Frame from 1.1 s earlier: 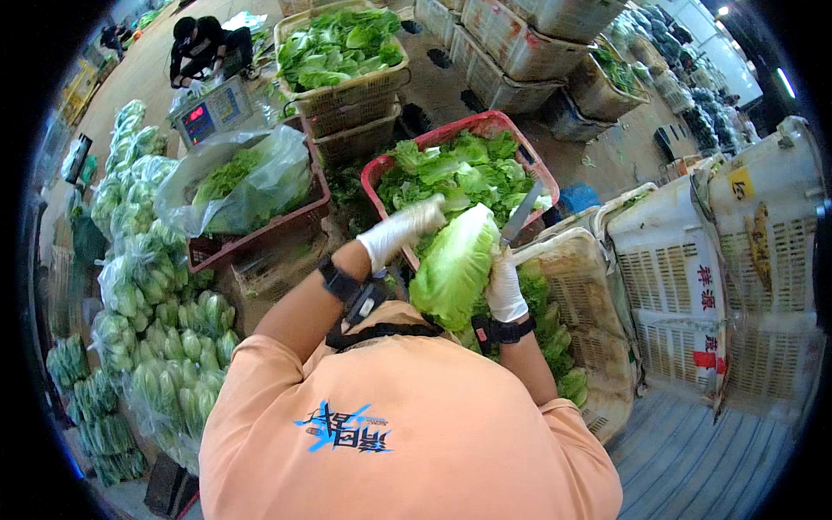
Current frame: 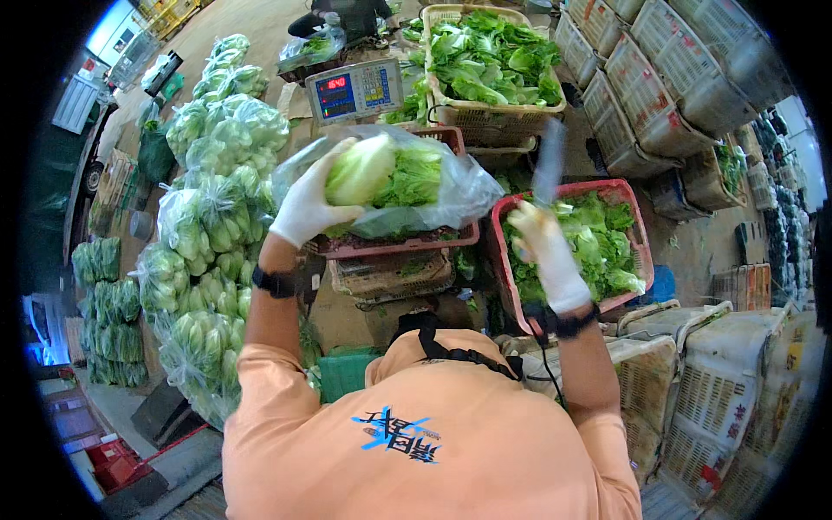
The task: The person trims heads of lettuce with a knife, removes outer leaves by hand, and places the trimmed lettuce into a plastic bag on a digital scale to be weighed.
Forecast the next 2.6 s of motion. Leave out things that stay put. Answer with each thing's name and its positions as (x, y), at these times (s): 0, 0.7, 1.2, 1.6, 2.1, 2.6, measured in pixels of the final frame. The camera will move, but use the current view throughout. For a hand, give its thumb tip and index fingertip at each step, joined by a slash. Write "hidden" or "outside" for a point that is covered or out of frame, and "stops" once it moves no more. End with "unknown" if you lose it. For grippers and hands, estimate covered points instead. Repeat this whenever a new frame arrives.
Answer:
trimmed lettuce head: (360, 172) (413, 202) (403, 201) stops
knife with a wooden handle: (546, 174) (524, 145) (529, 154) (516, 151) (517, 159) (514, 151)
clear plastic bag of lettuce: (397, 185) (371, 156) (380, 184) (355, 170) (361, 162) (368, 184)
left hand: (360, 214)/(351, 147) (426, 232)/(439, 204) (355, 225)/(351, 215) (348, 198)/(340, 162) (342, 177)/(342, 152) (283, 197)/(292, 171)
right hand: (517, 223)/(520, 216) (479, 189)/(494, 190) (487, 188)/(501, 189) (476, 190)/(488, 189) (471, 197)/(487, 198) (469, 184)/(483, 187)

